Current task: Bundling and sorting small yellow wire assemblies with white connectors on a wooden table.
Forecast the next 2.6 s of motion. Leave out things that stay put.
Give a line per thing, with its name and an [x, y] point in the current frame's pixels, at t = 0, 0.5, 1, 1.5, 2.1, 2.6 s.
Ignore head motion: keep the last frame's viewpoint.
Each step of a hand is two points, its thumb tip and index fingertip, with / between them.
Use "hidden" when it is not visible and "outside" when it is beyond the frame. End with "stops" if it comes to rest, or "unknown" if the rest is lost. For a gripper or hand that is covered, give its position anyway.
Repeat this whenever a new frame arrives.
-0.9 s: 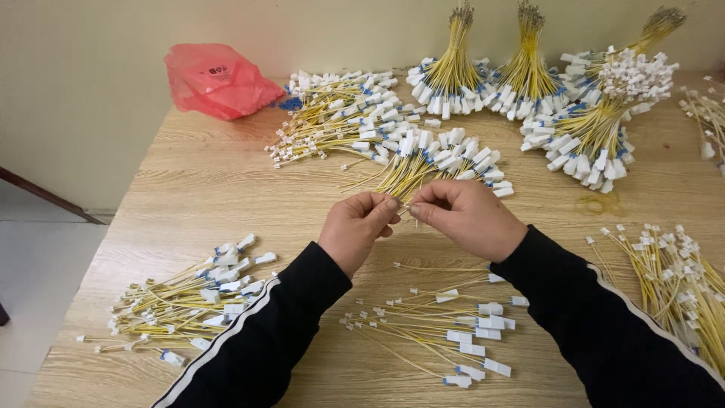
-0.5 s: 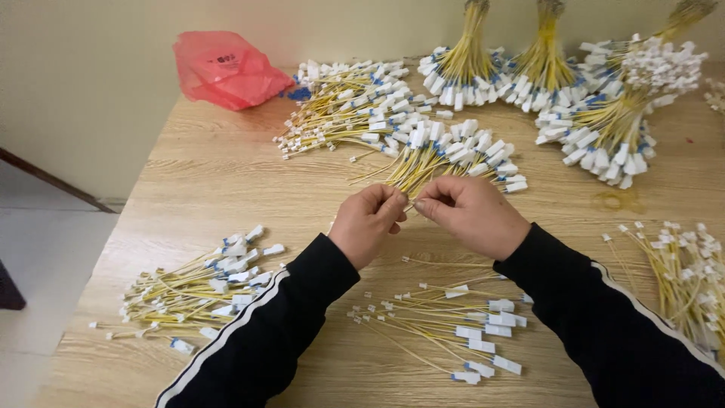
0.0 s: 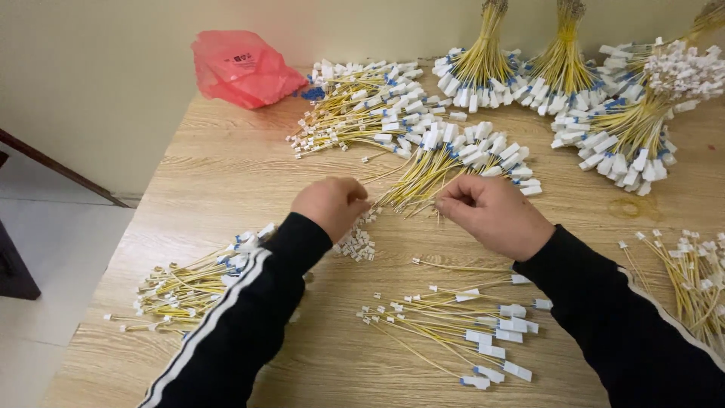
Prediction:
small white connector housing: hidden hidden hidden [400, 198] [414, 211] [415, 211]
left hand: [368, 205]/[366, 196] [387, 213]/[381, 209] [392, 199]/[393, 197] [394, 198]/[399, 189] [410, 213]/[420, 202] [409, 213]/[415, 199]

